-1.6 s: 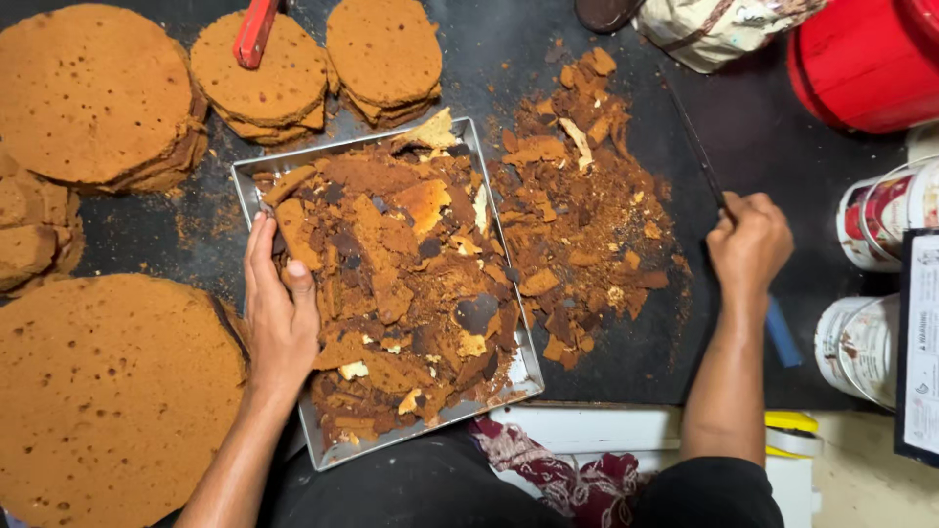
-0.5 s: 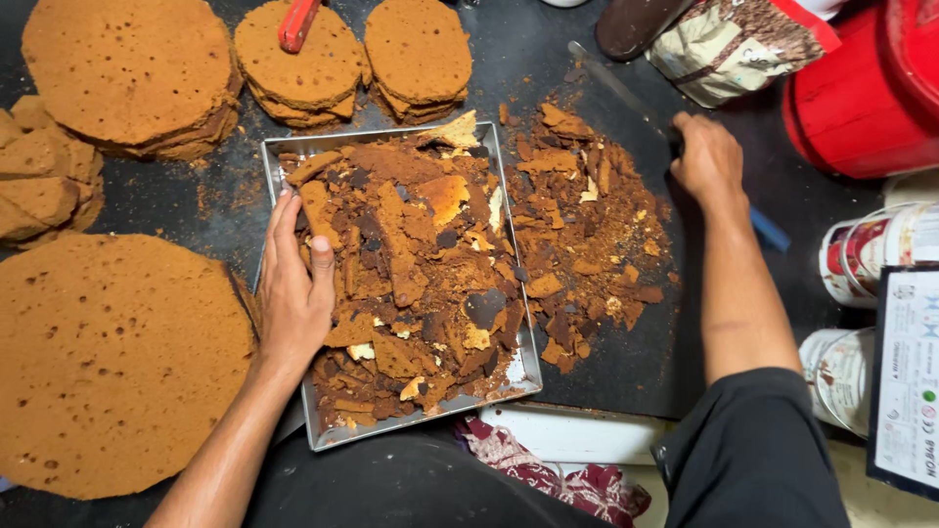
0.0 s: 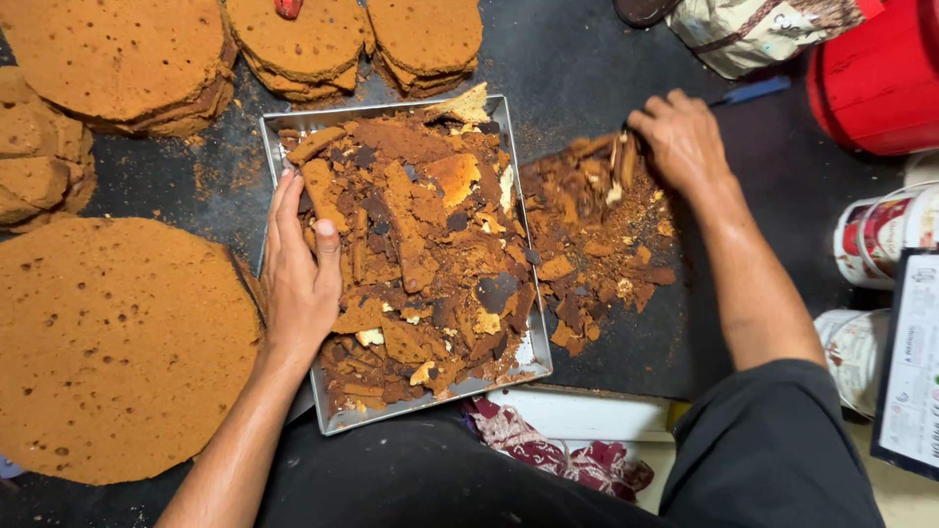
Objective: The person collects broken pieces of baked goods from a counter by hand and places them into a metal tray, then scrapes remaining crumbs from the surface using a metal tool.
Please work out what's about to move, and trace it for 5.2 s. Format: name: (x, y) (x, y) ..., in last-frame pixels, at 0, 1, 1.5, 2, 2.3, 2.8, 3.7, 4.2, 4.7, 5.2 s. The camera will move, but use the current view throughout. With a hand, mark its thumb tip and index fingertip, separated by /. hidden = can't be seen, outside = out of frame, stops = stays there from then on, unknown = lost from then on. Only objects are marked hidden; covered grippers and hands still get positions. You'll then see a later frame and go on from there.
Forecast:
long knife with blue handle: (653, 125) (719, 310) stops
square metal tray of cake scraps: (408, 257) (403, 257) (397, 256) (397, 252) (399, 251) (393, 254) (400, 246) (400, 252) (420, 267) (423, 271)
pile of broken cake pieces and crumbs: (599, 235) (585, 250) (588, 240) (580, 230) (553, 257) (583, 273) stops
left hand: (327, 221)/(294, 177) (322, 224)/(294, 182) (313, 230)/(284, 184) (308, 226)/(276, 183) (311, 229)/(282, 182) (308, 230)/(278, 183) (303, 224)/(275, 174) (298, 228)/(285, 178) (329, 241)/(319, 189) (318, 236)/(323, 180)
right hand: (656, 128)/(634, 116) (644, 195)/(673, 182) (526, 258)/(549, 211) (600, 211)/(613, 193) (531, 281)/(538, 249) (448, 327)/(450, 285) (429, 316)/(429, 267) (407, 304)/(424, 232) (434, 293)/(435, 222) (644, 480)/(682, 488)

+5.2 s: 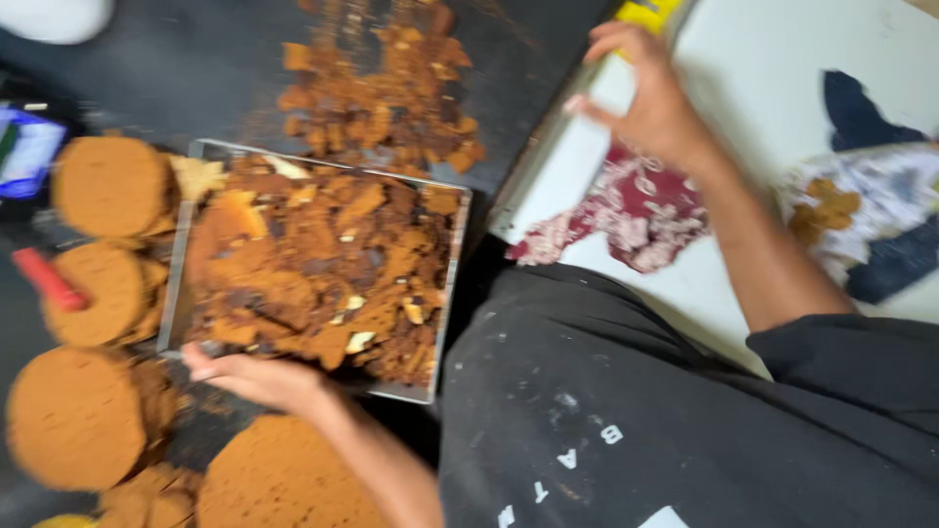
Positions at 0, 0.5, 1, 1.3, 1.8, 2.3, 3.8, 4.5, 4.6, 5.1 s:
square metal tray of cake scraps: (315, 267) (291, 266) (289, 270) (298, 275) (283, 296) (283, 296) (287, 287) (283, 280) (282, 287) (285, 279)
pile of broken cake pieces and crumbs: (379, 88) (379, 88) (379, 88) (379, 88) (379, 88) (379, 88) (379, 88) (379, 88) (305, 77) (327, 56)
small golden fried snack piece: (836, 198) (836, 198) (797, 230) (711, 146) (322, 320) (240, 419) hidden hidden hidden hidden
left hand: (195, 377)/(181, 345) (188, 381)/(160, 356) (195, 383)/(168, 356) (207, 377)/(184, 356) (240, 367)/(220, 351) (320, 343)/(299, 328) (229, 368)/(197, 375) (226, 367)/(190, 373) stops
right hand: (579, 104)/(600, 60) (813, 205)/(821, 193) (779, 216)/(816, 195) (759, 122)/(754, 104) (433, 212)/(388, 196) (357, 275)/(343, 274) (595, 314)/(588, 350) (386, 172)/(344, 125) (348, 158)/(311, 112) (294, 160)/(287, 150)

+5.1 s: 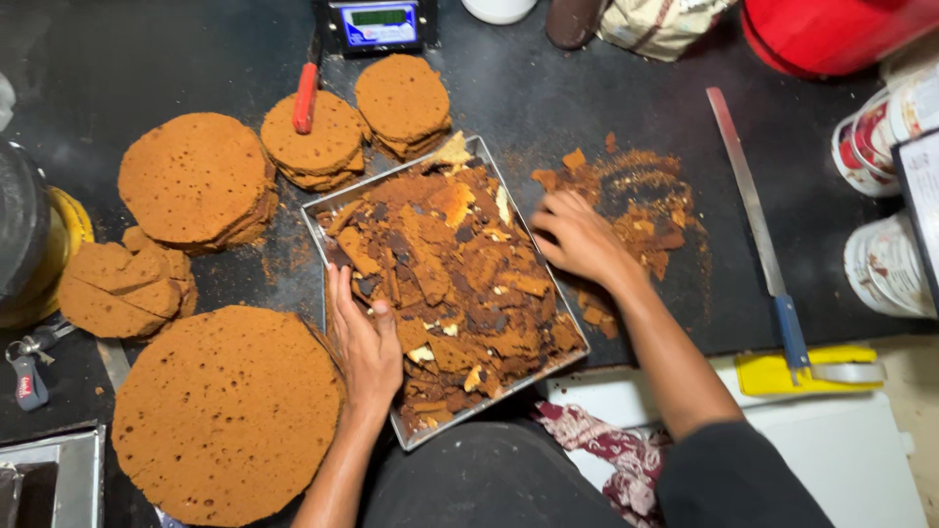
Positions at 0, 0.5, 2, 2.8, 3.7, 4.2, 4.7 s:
pile of broken cake pieces and crumbs: (616, 223) (615, 239) (637, 228) (617, 219) (617, 219) (616, 215) (596, 220)
right hand: (535, 241)/(536, 231) (596, 287)/(642, 233) (637, 199)/(642, 198) (420, 344)/(409, 296) (584, 316)/(645, 273) (654, 205)/(702, 183) (621, 156)/(641, 127)

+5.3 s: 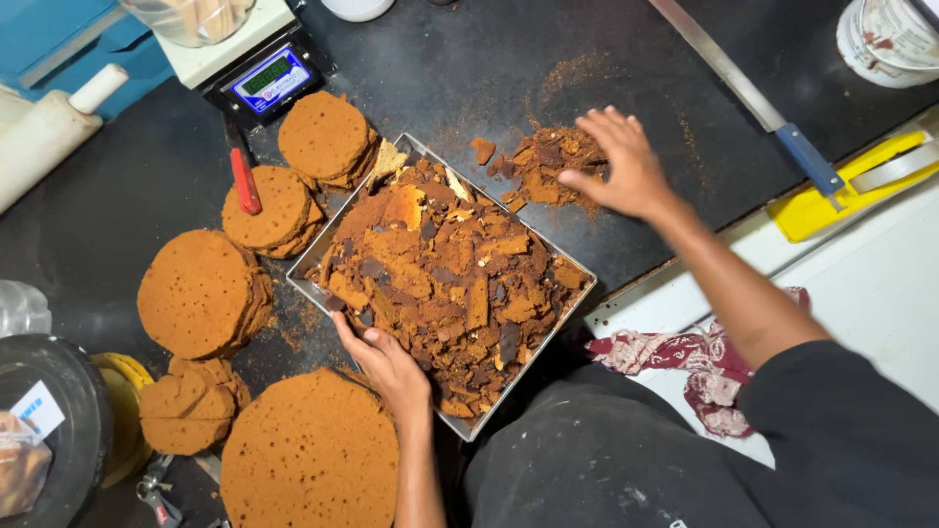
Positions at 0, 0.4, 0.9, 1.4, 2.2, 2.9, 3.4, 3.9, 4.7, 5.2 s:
long knife with blue handle: (734, 79) (734, 79) (734, 79) (734, 79) (734, 79) (734, 79) (734, 79) (734, 79) (734, 79) (742, 55)
square metal tray of cake scraps: (440, 285) (445, 298) (429, 285) (431, 284) (425, 290) (451, 272) (460, 281) (456, 278) (444, 281) (438, 273)
pile of broken cake pieces and crumbs: (555, 164) (526, 164) (532, 146) (521, 171) (544, 165) (510, 182) (521, 193) (546, 176) (552, 173) (557, 172)
left hand: (371, 330)/(335, 315) (373, 333)/(335, 319) (363, 325)/(328, 309) (365, 322)/(330, 306) (365, 329)/(327, 315) (372, 323)/(337, 309) (381, 329)/(345, 317) (380, 323)/(343, 309) (378, 321)/(345, 307) (385, 308)/(348, 298)
right hand: (562, 169)/(576, 116) (508, 175)/(516, 152) (535, 110)/(543, 120) (312, 214)/(314, 217) (560, 199)/(598, 139) (496, 199)/(480, 186) (509, 204)/(509, 205) (539, 147)/(550, 170) (457, 214)/(449, 201) (734, 68)/(744, 48)

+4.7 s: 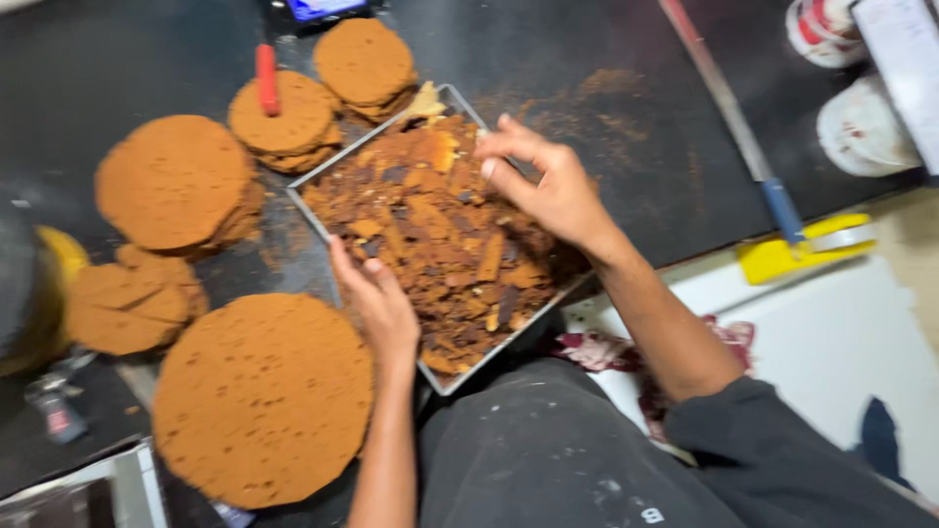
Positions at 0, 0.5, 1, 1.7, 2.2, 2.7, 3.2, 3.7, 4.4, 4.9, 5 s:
long knife with blue handle: (732, 114) (743, 116) (762, 125) (751, 125) (751, 115) (683, 140) (617, 165) (758, 122) (573, 92) (656, 131) (694, 116)
square metal tray of cake scraps: (448, 238) (443, 229) (442, 213) (435, 215) (434, 219) (442, 209) (442, 212) (449, 227) stops
pile of broken cake pieces and crumbs: (569, 166) (573, 166) (573, 166) (573, 166) (573, 166) (573, 166) (574, 146) (566, 156) (575, 153) (592, 169) (592, 169)
left hand: (375, 259)/(335, 238) (384, 249)/(341, 230) (384, 234)/(346, 217) (373, 239)/(335, 221) (373, 243)/(333, 226) (385, 233)/(344, 219) (388, 232)/(344, 217) (394, 247)/(350, 234) (403, 250)/(358, 240) stops
right hand: (494, 173)/(487, 158) (734, 125)/(747, 110) (749, 119)/(766, 109) (750, 276)/(776, 264) (752, 155)/(785, 134) (797, 145)/(805, 130) (655, 191)/(653, 178) (754, 151)/(756, 137) (621, 104)/(603, 95) (693, 159)/(691, 144) (711, 148)/(711, 128)

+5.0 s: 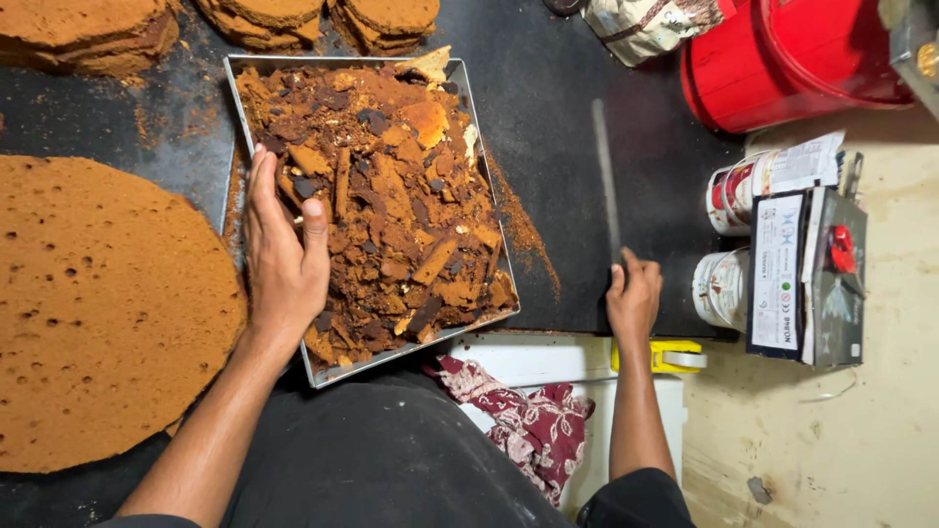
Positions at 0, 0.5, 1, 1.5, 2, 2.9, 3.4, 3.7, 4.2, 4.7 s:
square metal tray of cake scraps: (376, 214) (379, 201) (380, 202) (371, 197) (365, 204) (363, 207) (361, 208) (361, 198) (372, 201) (386, 214)
pile of broken cake pieces and crumbs: (521, 227) (507, 200) (513, 213) (519, 225) (524, 237) (381, 305) hidden hidden hidden hidden
left hand: (314, 203)/(263, 155) (313, 198)/(263, 151) (302, 194)/(252, 149) (300, 194)/(250, 148) (292, 199)/(245, 151) (287, 201)/(241, 150) (286, 199)/(240, 145) (284, 192)/(237, 139) (277, 190)/(238, 142) (297, 202)/(246, 147)
right hand: (612, 268)/(620, 253) (519, 215)/(529, 179) (485, 178)/(472, 152) (535, 251)/(504, 208) (527, 242)/(516, 228) (431, 286)/(417, 252) (509, 270)/(504, 249) (527, 260)/(563, 233) (464, 200)/(486, 163) (492, 244)/(486, 216)

